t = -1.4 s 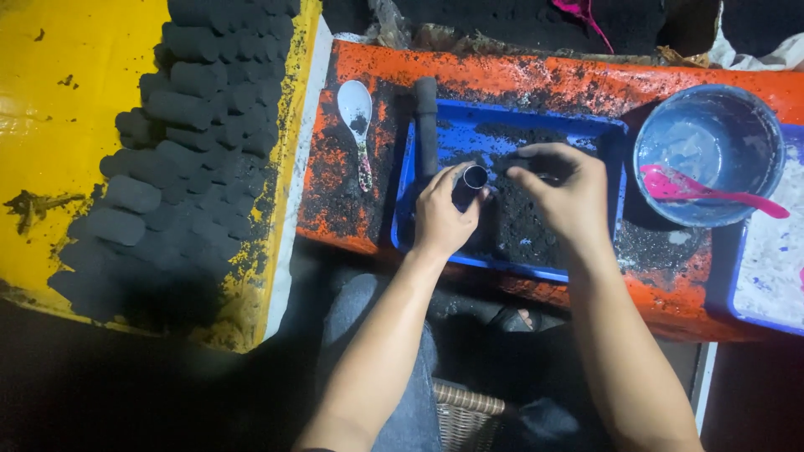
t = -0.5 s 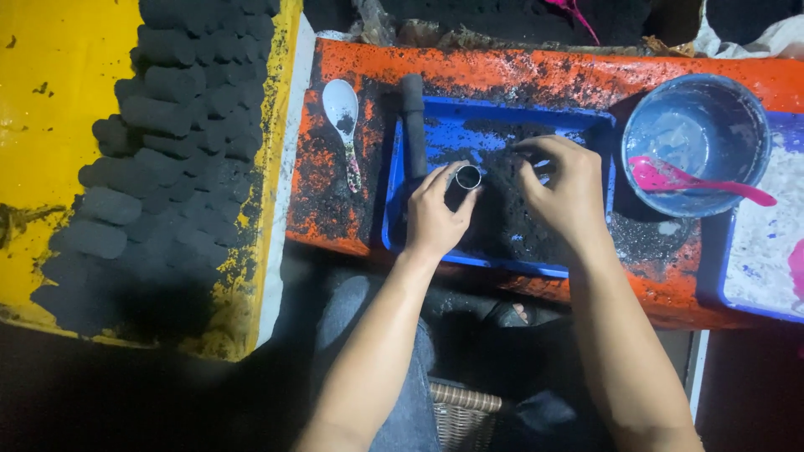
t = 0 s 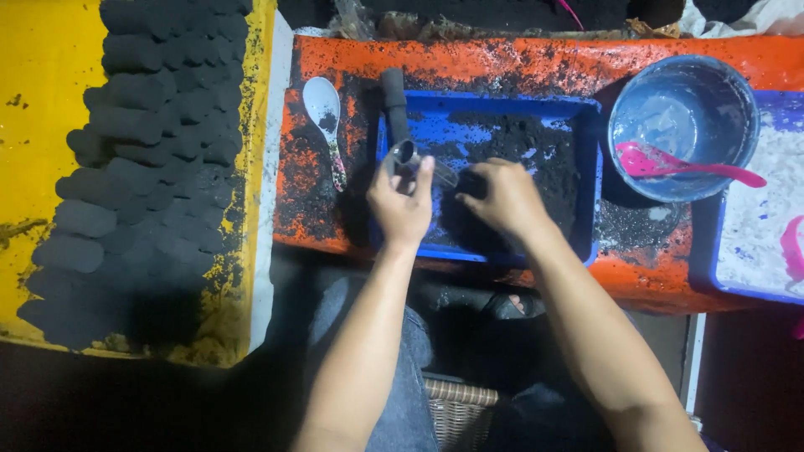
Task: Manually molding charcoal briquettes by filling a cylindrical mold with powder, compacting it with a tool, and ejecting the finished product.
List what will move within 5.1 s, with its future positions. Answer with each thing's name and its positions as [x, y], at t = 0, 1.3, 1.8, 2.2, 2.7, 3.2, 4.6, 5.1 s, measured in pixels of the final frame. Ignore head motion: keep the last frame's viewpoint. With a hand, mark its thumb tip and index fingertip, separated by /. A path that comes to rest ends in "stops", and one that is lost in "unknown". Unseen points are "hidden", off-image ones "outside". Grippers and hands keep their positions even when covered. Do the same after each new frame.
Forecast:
cylindrical metal tube mold: [401, 159] [415, 164] [444, 175] [444, 179] [448, 178] stops
left hand: [433, 159]/[409, 146] [441, 162]/[415, 149] [466, 177]/[446, 154] [463, 182]/[450, 158] [454, 188]/[450, 157] [465, 189]/[454, 163] [467, 183]/[453, 158] [464, 189]/[452, 165]
right hand: [467, 195]/[469, 172] [530, 167]/[534, 156] [530, 163]/[533, 150] [457, 168]/[457, 154] [464, 176]/[447, 165] [455, 173]/[459, 159] [510, 177]/[504, 166] [465, 160]/[467, 146]

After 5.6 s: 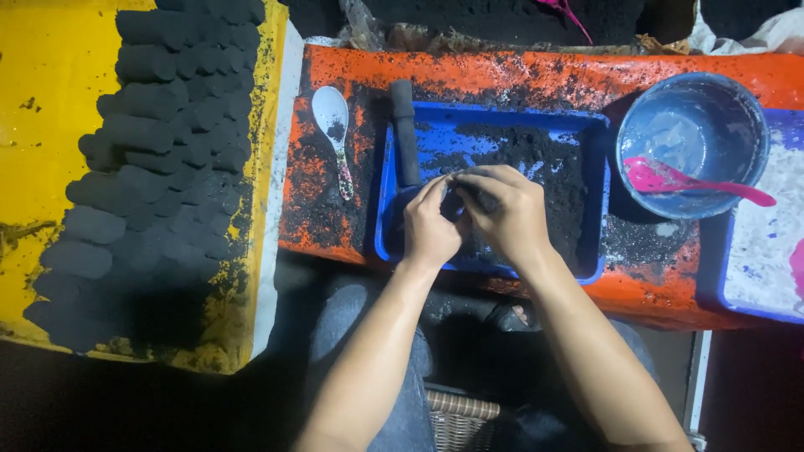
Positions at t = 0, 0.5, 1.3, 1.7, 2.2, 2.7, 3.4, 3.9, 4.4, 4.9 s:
cylindrical metal tube mold: [452, 200] [453, 200] [454, 200] [457, 194] [464, 190] [470, 189] [462, 202] [460, 191] stops
left hand: [469, 200]/[461, 177] [469, 201]/[464, 175] [473, 197]/[467, 176] [474, 196]/[464, 170] [477, 197]/[466, 174] [485, 193]/[476, 166] [481, 202]/[475, 175] [477, 196]/[464, 173] stops
right hand: [461, 189]/[457, 178] [467, 192]/[455, 188] [469, 193]/[459, 172] [473, 181]/[475, 171] [498, 206]/[507, 176] [505, 191]/[502, 186] [467, 189]/[460, 180] [529, 159]/[534, 147] [486, 196]/[496, 160] [506, 193]/[499, 184]

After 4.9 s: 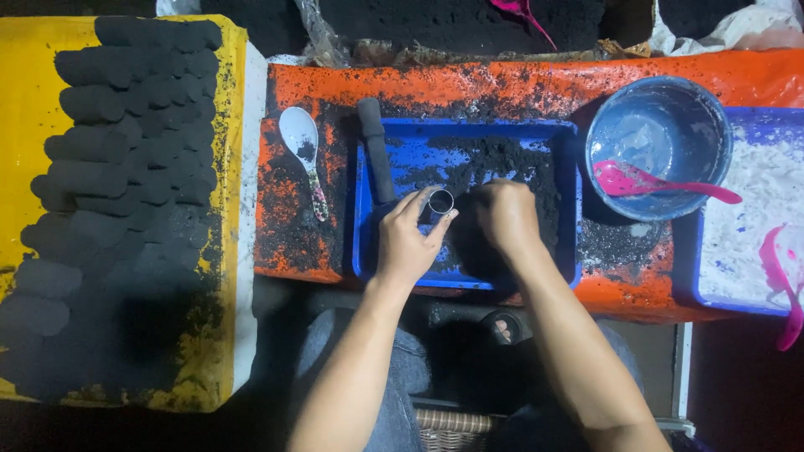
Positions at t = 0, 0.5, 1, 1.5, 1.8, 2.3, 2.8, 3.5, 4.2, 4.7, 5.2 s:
right hand: [482, 205]/[474, 197] [441, 207]/[434, 196] [520, 208]/[531, 180] [512, 229]/[507, 206] [511, 202]/[513, 192] [444, 199]/[440, 187] [434, 204]/[430, 191] [464, 203]/[456, 186] [490, 206]/[491, 182] [518, 246]/[513, 234] [484, 212]/[485, 199]

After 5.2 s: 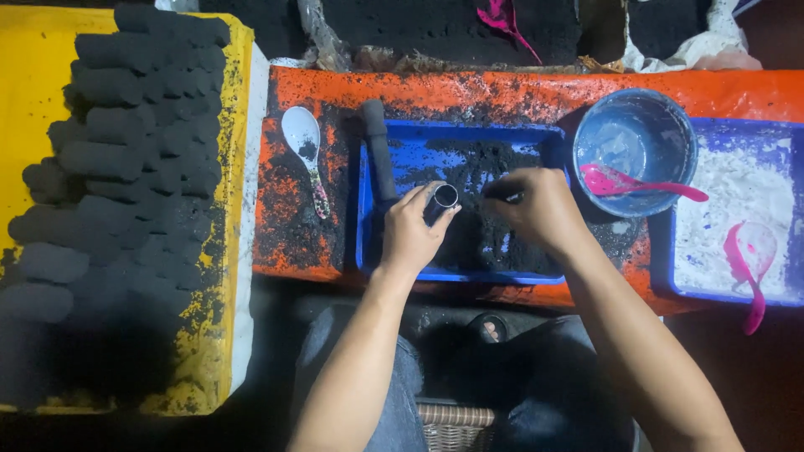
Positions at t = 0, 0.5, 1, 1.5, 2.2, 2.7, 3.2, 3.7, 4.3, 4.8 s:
right hand: [489, 203]/[489, 192] [450, 194]/[441, 180] [460, 228]/[446, 203] [486, 195]/[476, 172] [492, 217]/[490, 210] [451, 196]/[446, 184] [457, 188]/[453, 179] [494, 226]/[487, 220] [459, 196]/[453, 184] [448, 193]/[440, 183]

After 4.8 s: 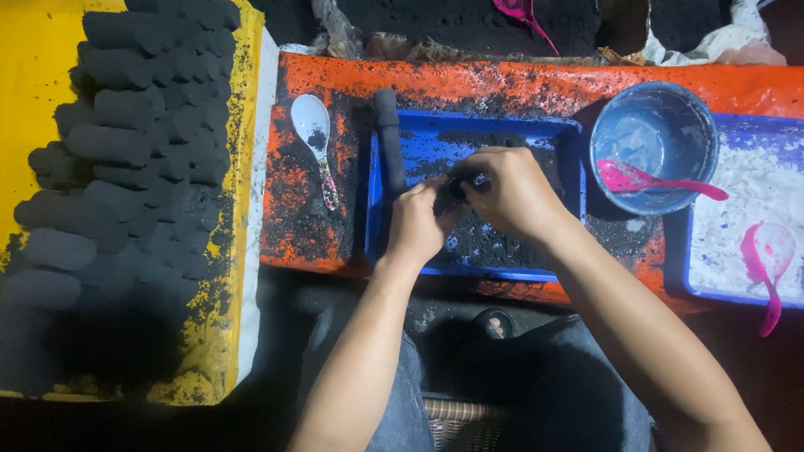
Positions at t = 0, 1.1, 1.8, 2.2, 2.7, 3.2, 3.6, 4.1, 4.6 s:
right hand: [463, 186]/[455, 175] [477, 203]/[462, 191] [484, 228]/[478, 207] [479, 224]/[475, 219] [499, 228]/[492, 226] [479, 184]/[472, 170] [475, 183]/[462, 177] [472, 224]/[460, 203] [470, 181]/[457, 163]

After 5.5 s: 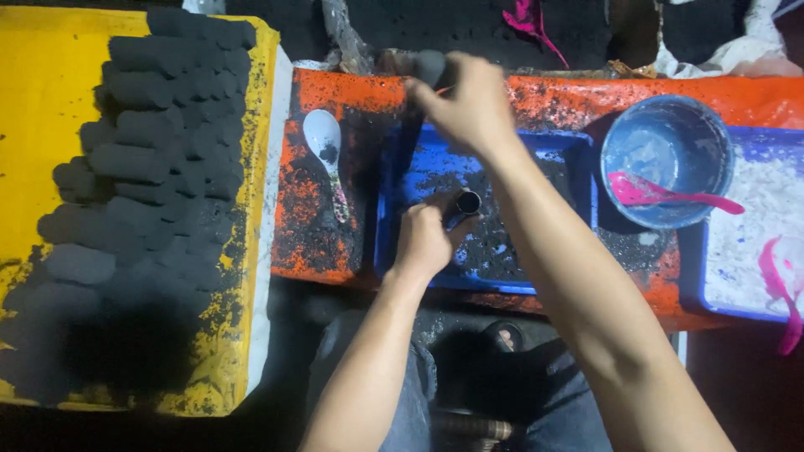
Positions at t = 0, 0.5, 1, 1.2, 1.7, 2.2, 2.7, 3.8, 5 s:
dark gray tamping rod: [416, 110] [514, 181] [498, 189] [499, 188] [497, 186] [485, 191] [481, 198] stops
left hand: [478, 216]/[465, 199] [476, 221]/[466, 199] [473, 216]/[467, 194] [472, 216]/[468, 194] [475, 221]/[469, 196] [479, 219]/[473, 198] [479, 218]/[472, 197] [462, 224]/[467, 201] [462, 225]/[470, 198]
right hand: [408, 81]/[425, 79] [523, 178]/[543, 149] [495, 201]/[508, 158] [502, 203]/[506, 158] [498, 201]/[498, 156] [486, 203]/[490, 155] [488, 195]/[488, 164] [467, 197]/[470, 175] [470, 200]/[473, 178]

